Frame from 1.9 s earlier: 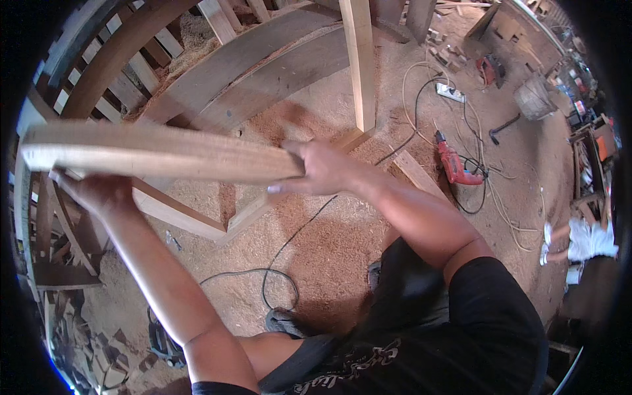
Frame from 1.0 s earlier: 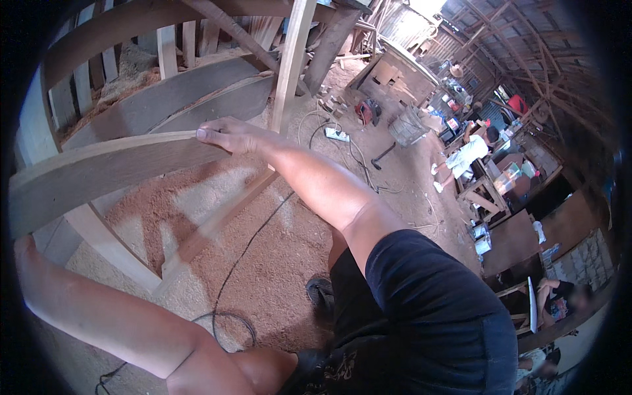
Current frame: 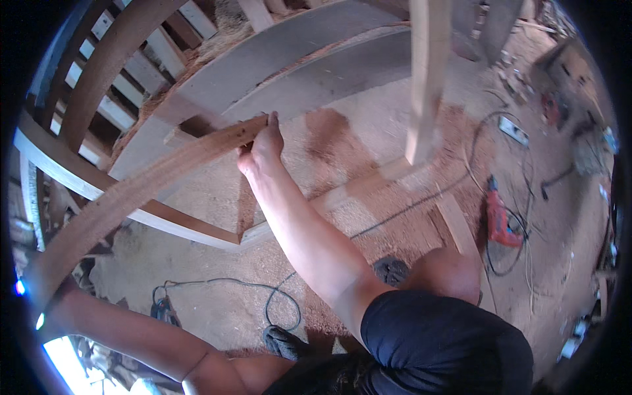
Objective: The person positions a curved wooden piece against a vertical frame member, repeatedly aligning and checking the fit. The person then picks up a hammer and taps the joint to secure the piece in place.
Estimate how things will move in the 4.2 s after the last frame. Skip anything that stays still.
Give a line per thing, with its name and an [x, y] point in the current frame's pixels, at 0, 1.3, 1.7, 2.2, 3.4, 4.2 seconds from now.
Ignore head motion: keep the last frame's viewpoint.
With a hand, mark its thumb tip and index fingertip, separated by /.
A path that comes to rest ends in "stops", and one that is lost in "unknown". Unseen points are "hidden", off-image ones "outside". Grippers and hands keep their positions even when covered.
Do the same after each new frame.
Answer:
short wooden beam: [126, 196] [141, 323] [140, 341] [152, 333] [166, 331] [167, 331]
left hand: [38, 259]/[39, 233] [127, 384]/[120, 366] [139, 392]/[124, 385] [162, 387]/[151, 392] [169, 365]/[168, 346] [170, 365]/[170, 347]
right hand: [276, 114]/[261, 115] [194, 212]/[180, 211] [183, 229]/[173, 236] [167, 231]/[158, 244] [171, 227]/[162, 240] [170, 225]/[159, 237]

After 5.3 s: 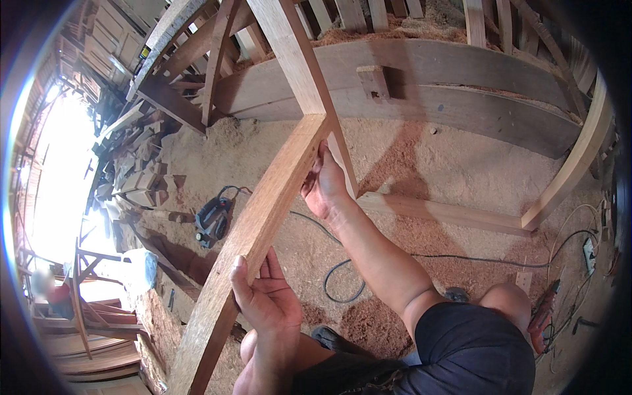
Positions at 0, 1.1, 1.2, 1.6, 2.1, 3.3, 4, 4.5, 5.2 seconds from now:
right hand: [326, 143]/[303, 145] [324, 144]/[336, 121] [322, 145]/[333, 121] stops

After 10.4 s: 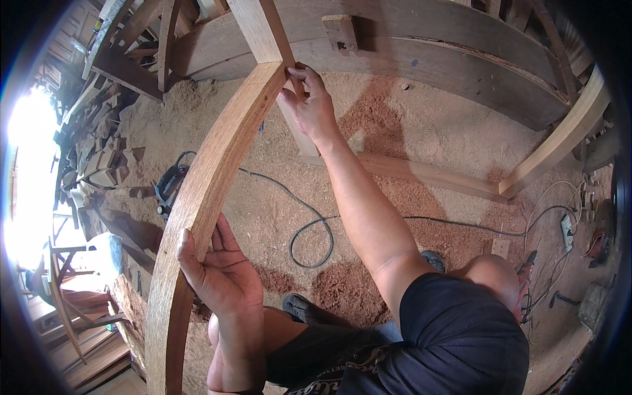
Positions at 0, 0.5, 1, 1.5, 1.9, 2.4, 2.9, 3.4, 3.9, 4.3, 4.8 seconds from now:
short wooden beam: [197, 201] [197, 203] [197, 203] [197, 201] [193, 204] [184, 225] [182, 223] [182, 223] [180, 228] [174, 214] [176, 202]
long wooden frame post: [257, 18] [257, 18] [257, 18] [257, 18] [257, 18] [257, 18] [257, 18] [257, 18] [257, 18] [257, 18] outside
left hand: [181, 236]/[192, 215] [181, 236]/[191, 216] [182, 236]/[191, 215] [181, 235]/[191, 215] [179, 238]/[188, 216] [187, 233]/[189, 216] [183, 231]/[187, 215] [182, 231]/[185, 214] [184, 227]/[189, 209] [170, 226]/[181, 209] [165, 223]/[185, 201]
right hand: [281, 91]/[290, 71] [281, 91]/[290, 71] [281, 90]/[289, 70] [283, 88]/[291, 71] [308, 85]/[305, 75] [325, 148]/[326, 137] [314, 155]/[323, 142] [321, 155]/[331, 140] [336, 124]/[342, 112] unknown

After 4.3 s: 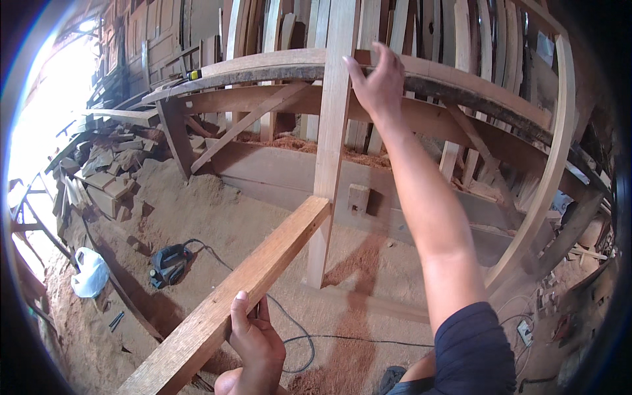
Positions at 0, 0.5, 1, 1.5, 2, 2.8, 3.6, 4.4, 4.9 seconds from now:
short wooden beam: [237, 288] [240, 281] [231, 281] [233, 284] [218, 289] [199, 295] stops
long wooden frame post: [332, 133] [339, 117] [348, 114] [349, 114] [343, 139] [335, 166] [346, 168] [358, 160] [361, 162]
left hand: [241, 295]/[235, 287] [238, 291]/[237, 283] [224, 293]/[229, 285] [228, 296]/[231, 286] [215, 296]/[224, 282] [188, 306]/[190, 293] [188, 305]/[189, 292] [187, 303]/[190, 290] [184, 304]/[184, 287]
right hand: [349, 64]/[378, 49] [331, 55]/[370, 31] [342, 55]/[382, 35] [343, 55]/[382, 35] [347, 61]/[392, 46] [313, 286]/[322, 274] [325, 287]/[332, 277] stops

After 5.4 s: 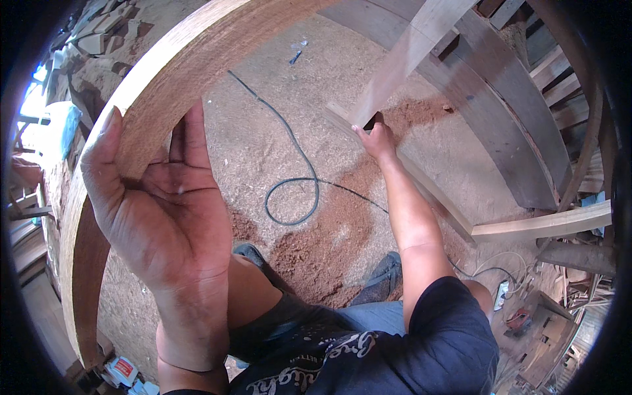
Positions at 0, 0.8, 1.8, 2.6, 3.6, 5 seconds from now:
short wooden beam: [140, 104] [165, 94] [182, 82] [208, 73] [180, 103] [193, 115]
long wooden frame post: [442, 14] [421, 9] outside outside outside outside
left hand: [103, 129]/[120, 94] [108, 133]/[138, 102] [116, 128]/[145, 103] [155, 106]/[178, 93] [152, 113]/[172, 99] [176, 122]/[185, 106]

